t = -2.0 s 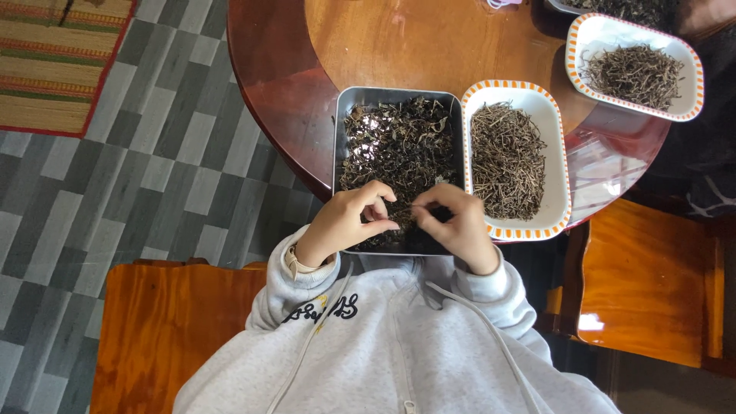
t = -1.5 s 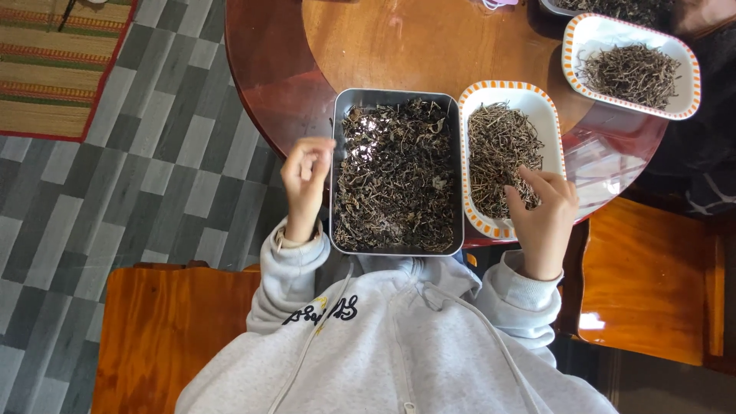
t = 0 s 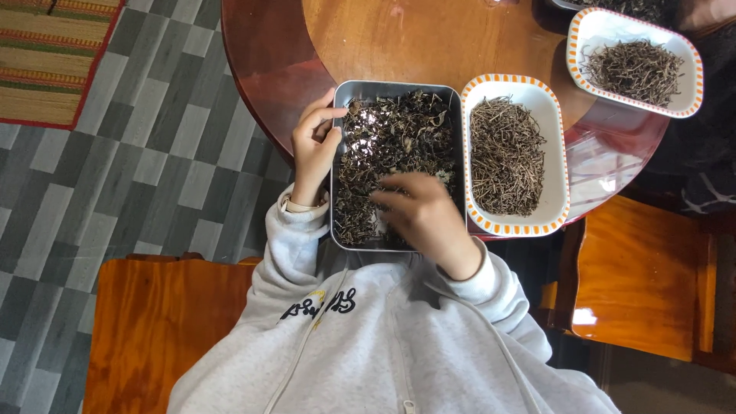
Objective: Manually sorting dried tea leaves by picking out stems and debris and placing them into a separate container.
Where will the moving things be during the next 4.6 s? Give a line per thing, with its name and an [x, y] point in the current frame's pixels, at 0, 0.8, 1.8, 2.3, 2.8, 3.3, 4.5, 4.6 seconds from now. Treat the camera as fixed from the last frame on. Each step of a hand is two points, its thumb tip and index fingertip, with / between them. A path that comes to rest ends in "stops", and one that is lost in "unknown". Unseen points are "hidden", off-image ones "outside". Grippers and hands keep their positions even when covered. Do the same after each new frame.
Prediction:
left hand: [337, 131]/[345, 112] [335, 135]/[345, 119] [376, 241]/[368, 234] [363, 215]/[363, 214] [377, 199]/[385, 193] [387, 208]/[389, 204] [391, 218]/[391, 214] [391, 218]/[392, 215]
right hand: [390, 212]/[376, 201] [390, 226]/[379, 218] [406, 221]/[403, 212] [389, 231]/[387, 222] [379, 232]/[384, 225] [398, 214]/[398, 211] [400, 218]/[402, 209] [401, 215]/[404, 207]

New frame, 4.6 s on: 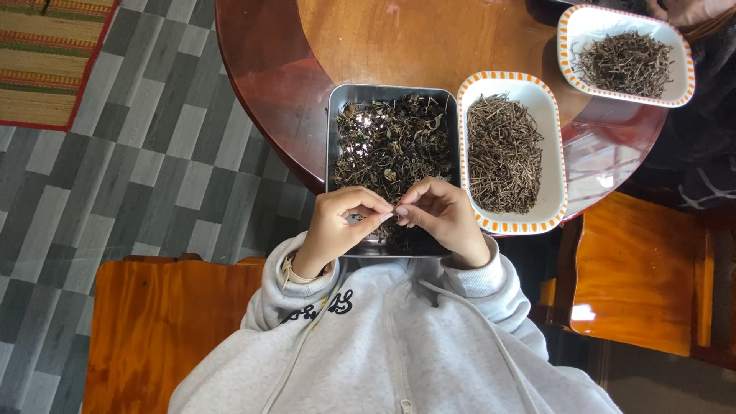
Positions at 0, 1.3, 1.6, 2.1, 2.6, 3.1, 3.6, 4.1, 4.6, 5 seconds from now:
left hand: [388, 215]/[389, 212] [381, 207]/[380, 201] [390, 222]/[377, 205] [390, 218]/[377, 205] [388, 213]/[383, 199] [380, 200]/[371, 196] [377, 210]/[376, 203] [373, 222]/[372, 214] [383, 212]/[381, 211] [384, 204]/[387, 199]
right hand: [398, 212]/[401, 204] [393, 211]/[392, 211] [395, 214]/[396, 213] [394, 210]/[395, 210] [391, 205]/[394, 207] [483, 174]/[481, 177] [446, 190]/[447, 182] [402, 213]/[405, 207] [406, 206]/[411, 206] [402, 197]/[399, 188]

